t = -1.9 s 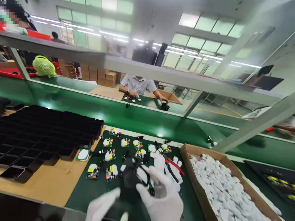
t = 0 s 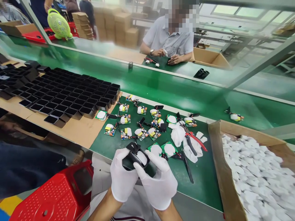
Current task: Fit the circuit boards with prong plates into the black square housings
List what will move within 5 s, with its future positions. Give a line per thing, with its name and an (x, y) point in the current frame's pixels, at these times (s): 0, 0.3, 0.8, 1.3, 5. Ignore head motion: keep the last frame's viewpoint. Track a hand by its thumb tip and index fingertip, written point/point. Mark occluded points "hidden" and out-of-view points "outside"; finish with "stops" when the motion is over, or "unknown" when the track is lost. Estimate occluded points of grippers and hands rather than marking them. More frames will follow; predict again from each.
black square housing with circuit board: (137, 160) (137, 159) (145, 166) (141, 164) (128, 74)
circuit board with prong plate: (101, 115) (101, 115) (101, 115) (101, 115) (170, 128)
left hand: (134, 158)/(131, 151) (136, 160)/(130, 154) (139, 165)/(134, 157) (134, 165)/(130, 156) (89, 113)/(87, 111)
right hand: (138, 159)/(146, 153) (140, 160)/(144, 152) (138, 169)/(146, 153) (139, 166)/(145, 156) (177, 123)/(167, 120)

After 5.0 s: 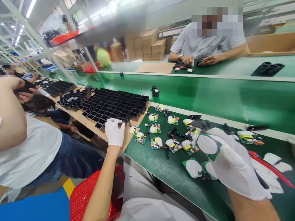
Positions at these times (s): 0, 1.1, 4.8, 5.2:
black square housing: hidden (170, 181) (162, 183) (170, 184)
circuit board with prong plate: (207, 145) (190, 186) (164, 181) (170, 181)
left hand: (122, 124)/(121, 123) (172, 192)/(167, 164) (160, 178)/(162, 190) (181, 194)/(161, 178)
right hand: (214, 139)/(203, 136) (199, 207)/(196, 179) (155, 185)/(162, 172) (162, 187)/(167, 167)

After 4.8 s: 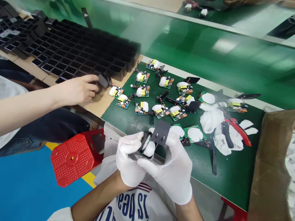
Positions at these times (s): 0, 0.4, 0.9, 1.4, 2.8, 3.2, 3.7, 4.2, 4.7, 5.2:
black square housing: (146, 147) (156, 148) (152, 140) (151, 138) (156, 143) (152, 140) (169, 139) (154, 140) stops
circuit board with prong plate: (150, 148) (157, 148) (156, 141) (155, 138) (158, 142) (155, 136) (181, 137) (154, 136) (156, 139) (157, 139)
left hand: (145, 144)/(145, 153) (165, 157)/(146, 143) (152, 140)/(150, 131) (154, 138)/(148, 133) (156, 141)/(150, 132) (149, 139)/(150, 132) (138, 145)/(130, 132) (143, 145)/(139, 134) (150, 137)/(149, 127) (151, 139)/(148, 130)
right hand: (138, 149)/(149, 138) (146, 151)/(155, 132) (157, 146)/(153, 141) (156, 145)/(150, 139) (155, 144)/(161, 137) (156, 144)/(154, 137) (167, 143)/(167, 138) (154, 141)/(155, 132) (154, 140)/(161, 130) (153, 140)/(163, 135)

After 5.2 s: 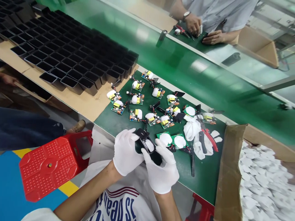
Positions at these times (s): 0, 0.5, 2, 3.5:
black square housing: (147, 146) (145, 146) (160, 133) (139, 144)
circuit board with prong plate: (149, 145) (148, 144) (165, 117) (141, 147)
red-handled pliers: (206, 138) (206, 138) (206, 138) (228, 151)
left hand: (142, 144)/(141, 136) (140, 144)/(140, 137) (140, 149)/(137, 136) (142, 151)/(145, 138)
right hand: (145, 146)/(155, 142) (146, 148)/(150, 146) (158, 137)/(159, 129) (243, 152)/(221, 157)

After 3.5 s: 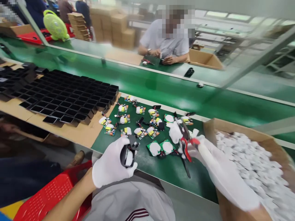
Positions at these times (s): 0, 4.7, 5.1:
red-handled pliers: (187, 141) (201, 158) (201, 158)
black square housing: hidden (133, 155) (137, 166)
circuit board with prong plate: (187, 120) (198, 118) (175, 181)
left hand: (132, 162)/(131, 149) (146, 171)/(141, 149) (155, 192)/(147, 146)
right hand: (195, 139)/(189, 148) (200, 115)/(196, 116) (174, 196)/(166, 155)

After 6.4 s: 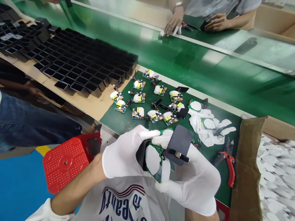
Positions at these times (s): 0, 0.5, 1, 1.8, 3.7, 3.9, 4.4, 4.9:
circuit board with prong plate: (154, 161) (152, 158) (150, 157) (145, 155) hidden hidden hidden hidden
black square housing: hidden hidden hidden hidden (152, 151) (151, 156) (143, 154) (139, 152)
circuit board with prong plate: hidden hidden hidden hidden (173, 163) (166, 161) (159, 158) (152, 156)
left hand: (162, 176)/(163, 132) (160, 170)/(160, 136) unknown
right hand: (153, 186)/(165, 141) (151, 184)/(159, 140) (143, 174)/(155, 137) (146, 147)/(148, 141) (182, 187)/(177, 137) (161, 179)/(168, 138) unknown

